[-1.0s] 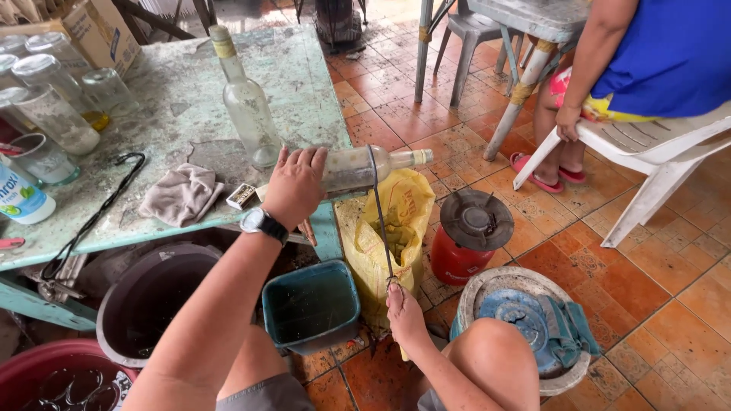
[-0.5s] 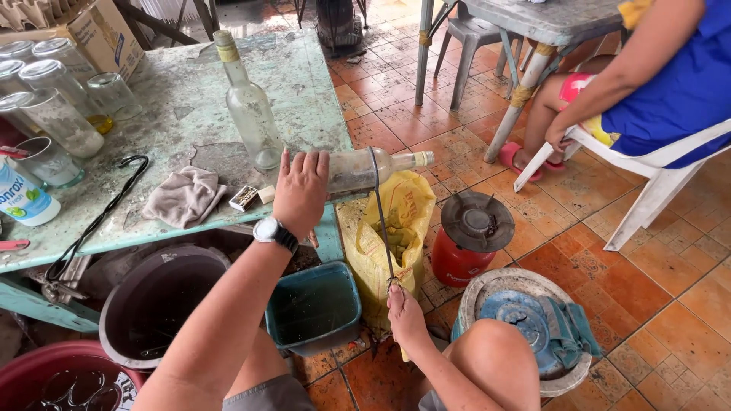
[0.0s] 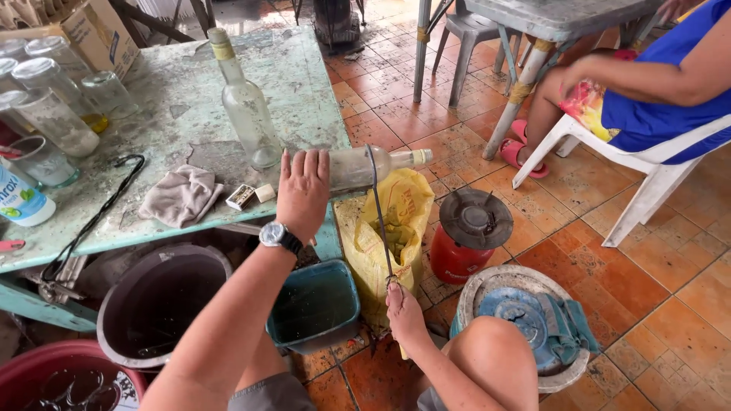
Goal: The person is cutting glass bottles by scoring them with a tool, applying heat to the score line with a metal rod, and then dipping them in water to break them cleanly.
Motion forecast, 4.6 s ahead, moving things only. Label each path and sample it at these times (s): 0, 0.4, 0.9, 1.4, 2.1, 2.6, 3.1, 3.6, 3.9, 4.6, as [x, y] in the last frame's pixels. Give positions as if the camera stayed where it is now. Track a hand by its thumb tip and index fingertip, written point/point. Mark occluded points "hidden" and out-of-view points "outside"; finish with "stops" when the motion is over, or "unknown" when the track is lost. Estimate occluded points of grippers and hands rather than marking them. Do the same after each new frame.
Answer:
clear glass bottle: [345, 170] [344, 169] [342, 168] [343, 170] [337, 172] [332, 173] [336, 167] [291, 188] [212, 244] [203, 283]
metal rod with loop and handle: [385, 242] [385, 243] [383, 241] [385, 244] [386, 243] [385, 244] [411, 247] [419, 231] [498, 205] [503, 270]
left hand: [316, 184]/[324, 149] [325, 187]/[324, 153] [325, 184]/[324, 150] [328, 187]/[326, 151] [330, 190]/[325, 151] [322, 197]/[323, 151] [332, 194]/[312, 153] [277, 217]/[254, 182] [201, 272]/[178, 245] [186, 310]/[170, 294]
right hand: [394, 282]/[391, 307] [394, 283]/[390, 306] [393, 282]/[392, 305] [393, 284]/[392, 307] [395, 285]/[392, 310] [396, 285]/[389, 308] [415, 281]/[399, 298] [421, 274]/[403, 292] [499, 262]/[498, 261] [510, 308]/[521, 304]

